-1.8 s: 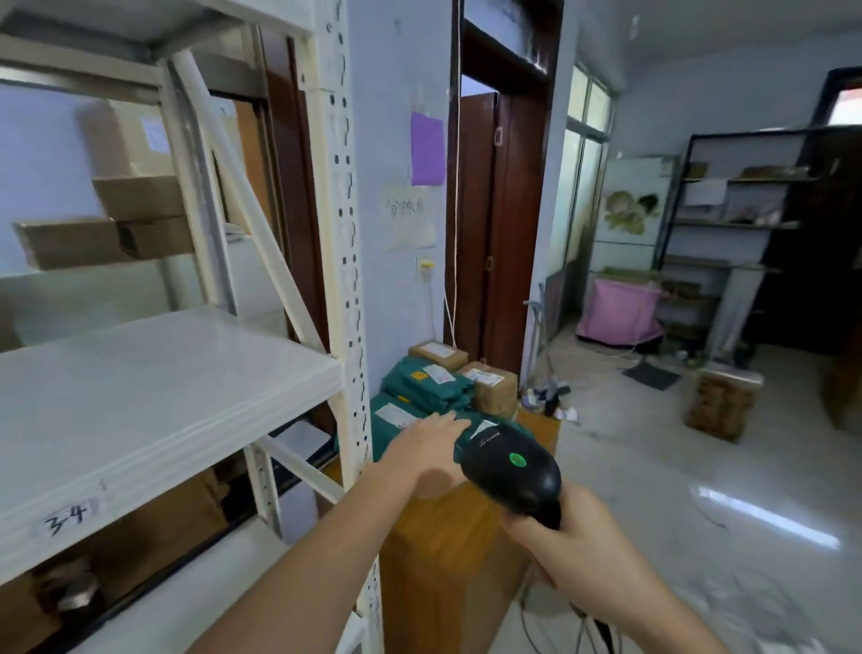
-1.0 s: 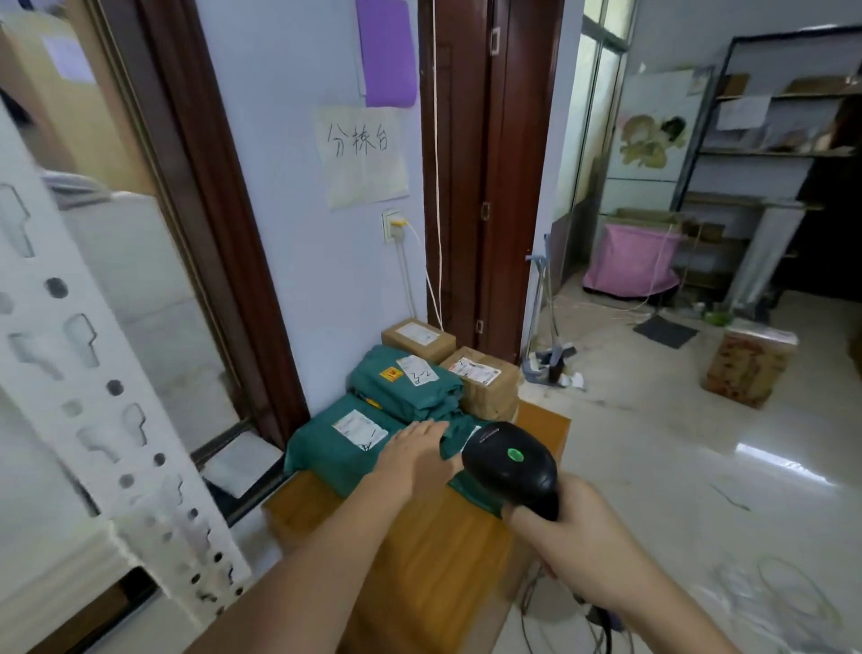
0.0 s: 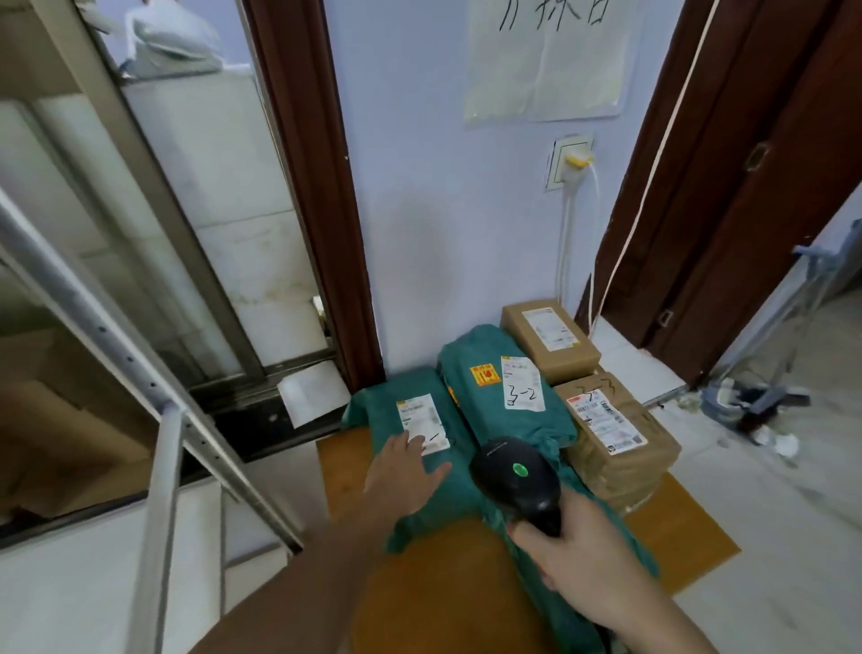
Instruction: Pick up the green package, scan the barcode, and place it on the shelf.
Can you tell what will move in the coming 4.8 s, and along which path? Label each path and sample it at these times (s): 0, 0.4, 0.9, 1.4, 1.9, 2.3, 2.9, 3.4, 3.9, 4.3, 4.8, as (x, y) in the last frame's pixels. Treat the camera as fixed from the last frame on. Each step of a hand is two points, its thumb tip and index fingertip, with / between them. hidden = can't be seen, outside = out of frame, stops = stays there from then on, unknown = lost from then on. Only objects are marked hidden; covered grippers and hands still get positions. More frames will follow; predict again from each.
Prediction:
black handheld barcode scanner: (517, 479) (503, 448) (503, 441) (498, 436) (470, 427) (480, 432) (487, 456) (507, 539) outside outside hidden
large rectangular green package: (418, 434) (419, 447) (419, 447) (418, 447) (416, 431) (429, 437) (431, 458) (424, 507) (453, 605) outside hidden
left hand: (448, 457)/(418, 432) (425, 468)/(378, 479) (421, 446)/(400, 466) (387, 446)/(391, 463) (384, 455)/(401, 462) (398, 470)/(409, 469) (400, 498)/(409, 493) (354, 555)/(375, 540) outside outside unknown
right hand: (513, 531)/(527, 534) (503, 492)/(518, 493) (501, 479)/(515, 484) (499, 474)/(518, 481) (468, 469)/(485, 489) (472, 476)/(483, 496) (477, 505)/(489, 518) (500, 594)/(504, 593) outside outside unknown

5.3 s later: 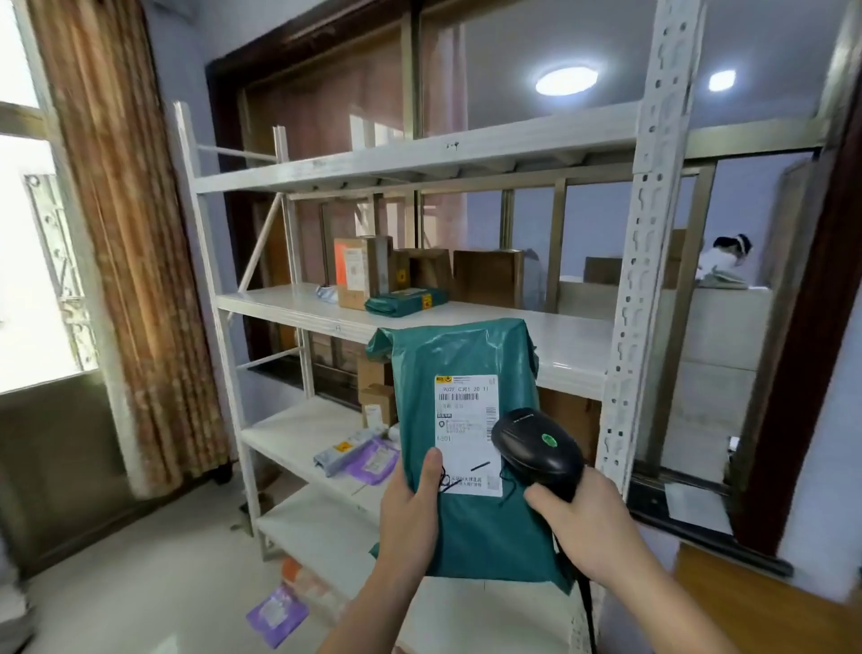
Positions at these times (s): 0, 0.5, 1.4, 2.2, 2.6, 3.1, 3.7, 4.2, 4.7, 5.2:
black handheld barcode scanner: (540, 449) (478, 336) (396, 261) (424, 274) (434, 273) (436, 271) (442, 274) (443, 268) (429, 277) (397, 302)
large rectangular green package: (469, 445) (422, 336) (354, 259) (406, 271) (423, 270) (431, 267) (445, 265) (451, 264) (439, 262) (437, 263)
left hand: (433, 446)/(430, 439) (399, 345)/(397, 343) (351, 266)/(351, 264) (412, 292)/(392, 273) (429, 292)/(409, 269) (437, 287)/(413, 274) (448, 287)/(428, 274) (448, 287)/(434, 274) (427, 280)/(420, 277) (424, 319)/(433, 320)
right hand: (528, 491)/(534, 501) (469, 367)/(478, 376) (386, 281)/(392, 288) (418, 293)/(419, 294) (427, 288)/(427, 289) (431, 286)/(429, 288) (433, 285)/(438, 283) (436, 284)/(439, 287) (421, 294)/(422, 301) (391, 319)/(387, 323)

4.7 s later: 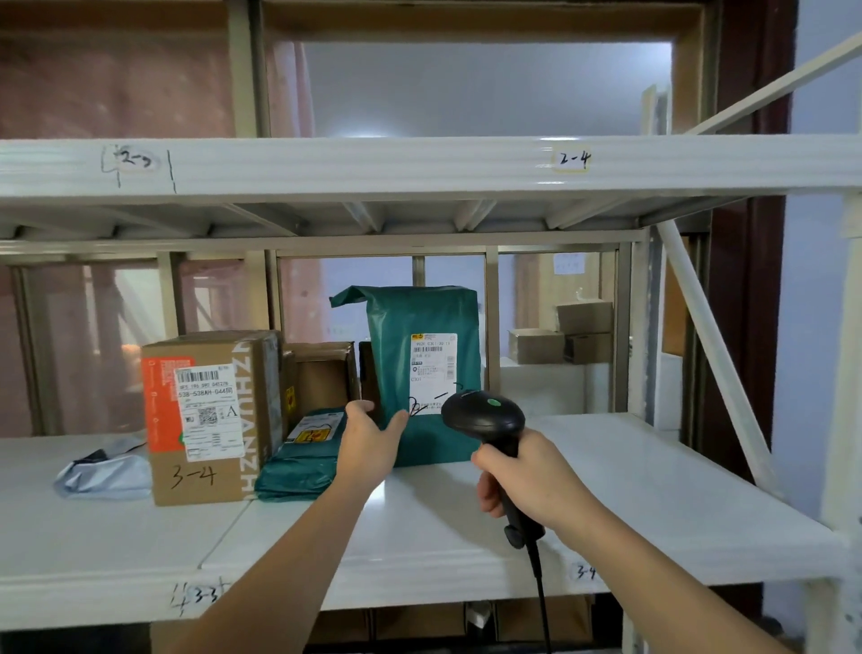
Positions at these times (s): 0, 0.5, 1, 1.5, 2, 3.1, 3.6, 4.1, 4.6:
black handheld barcode scanner: (486, 418) (538, 527) outside hidden outside outside outside outside outside
left hand: (403, 410)/(371, 402) (492, 513)/(473, 497) outside outside outside outside outside outside outside
right hand: (482, 458)/(482, 475) (533, 580)/(540, 603) outside unknown

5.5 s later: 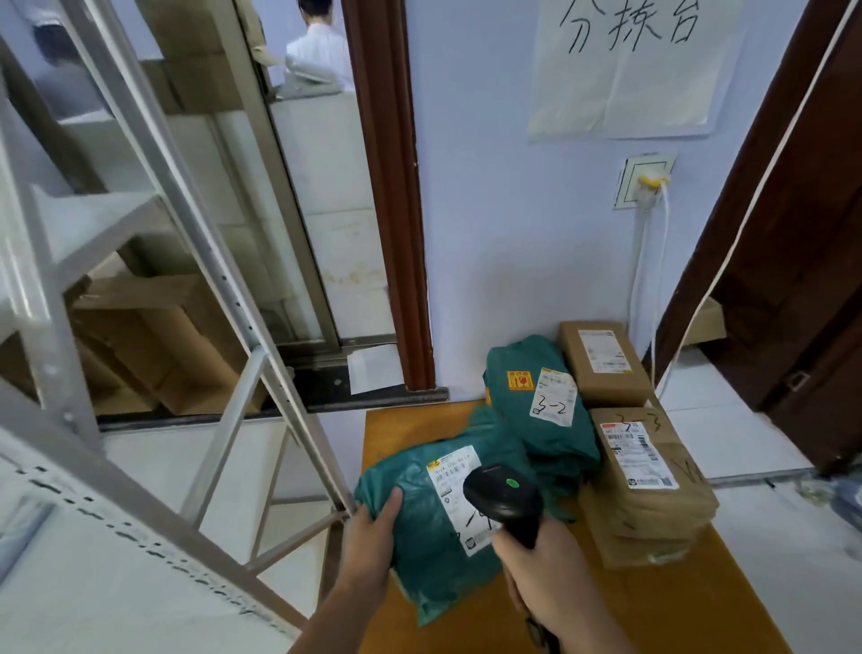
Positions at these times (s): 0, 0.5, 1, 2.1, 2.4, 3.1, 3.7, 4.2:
black handheld barcode scanner: (505, 498) (498, 499) (507, 532) outside outside hidden hidden outside
crumpled green package marked 3-4: (444, 512) (454, 513) (455, 537) outside outside outside outside outside
left hand: (404, 491)/(401, 490) (409, 483)/(412, 483) (407, 510)/(409, 507) outside outside unknown
right hand: (491, 541)/(515, 570) (484, 544)/(500, 562) (493, 581)/(505, 600) outside outside unknown

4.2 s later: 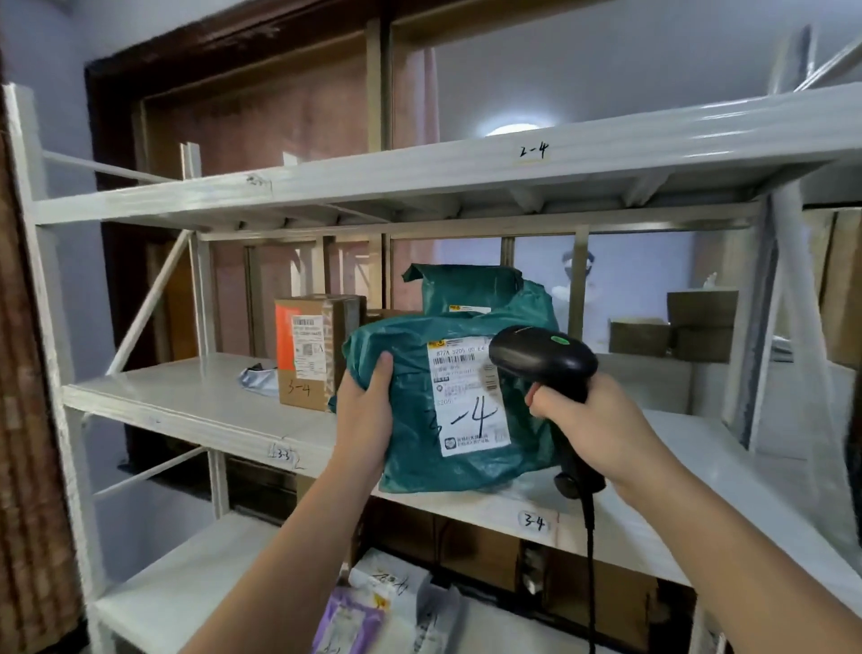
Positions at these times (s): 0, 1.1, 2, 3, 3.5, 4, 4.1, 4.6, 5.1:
black handheld barcode scanner: (545, 359) (482, 380) (490, 393) outside hidden hidden hidden hidden outside
left hand: (387, 350)/(386, 347) (433, 401)/(398, 366) (401, 377)/(372, 351) outside outside outside outside outside outside
right hand: (531, 401)/(527, 400) (467, 407)/(473, 399) (477, 419)/(481, 411) outside unknown

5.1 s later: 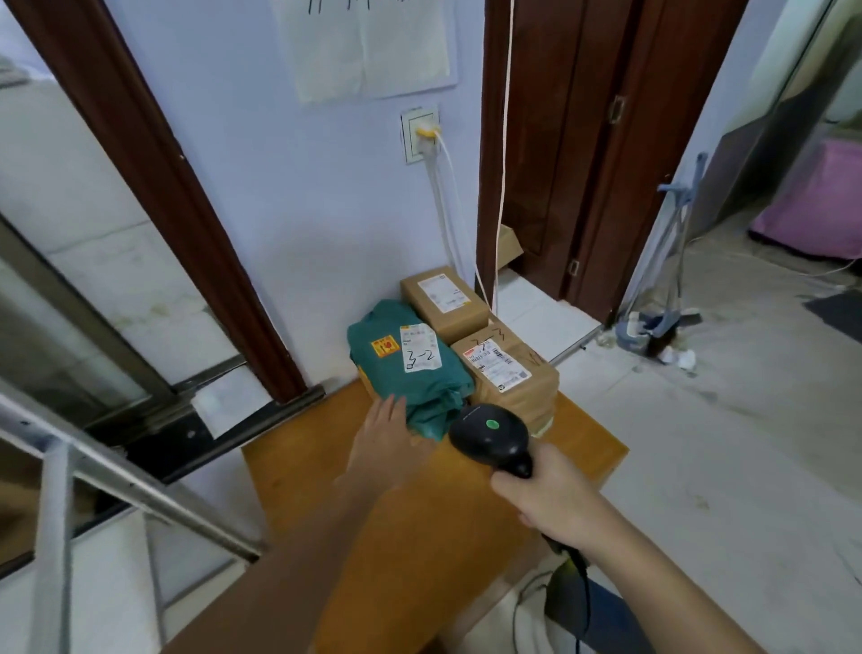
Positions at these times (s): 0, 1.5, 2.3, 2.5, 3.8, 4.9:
black handheld barcode scanner: (492, 437) (456, 358) (446, 367) (447, 375) outside hidden
green package marked 3-2 with yellow sticker: (408, 361) (387, 370) (388, 377) (387, 383) outside hidden
left hand: (432, 430)/(400, 392) (415, 411)/(388, 413) (426, 440)/(402, 421) (428, 439)/(402, 426) outside unknown
right hand: (490, 481)/(506, 480) (451, 386)/(460, 399) (440, 396)/(449, 413) (442, 405)/(454, 423) outside unknown

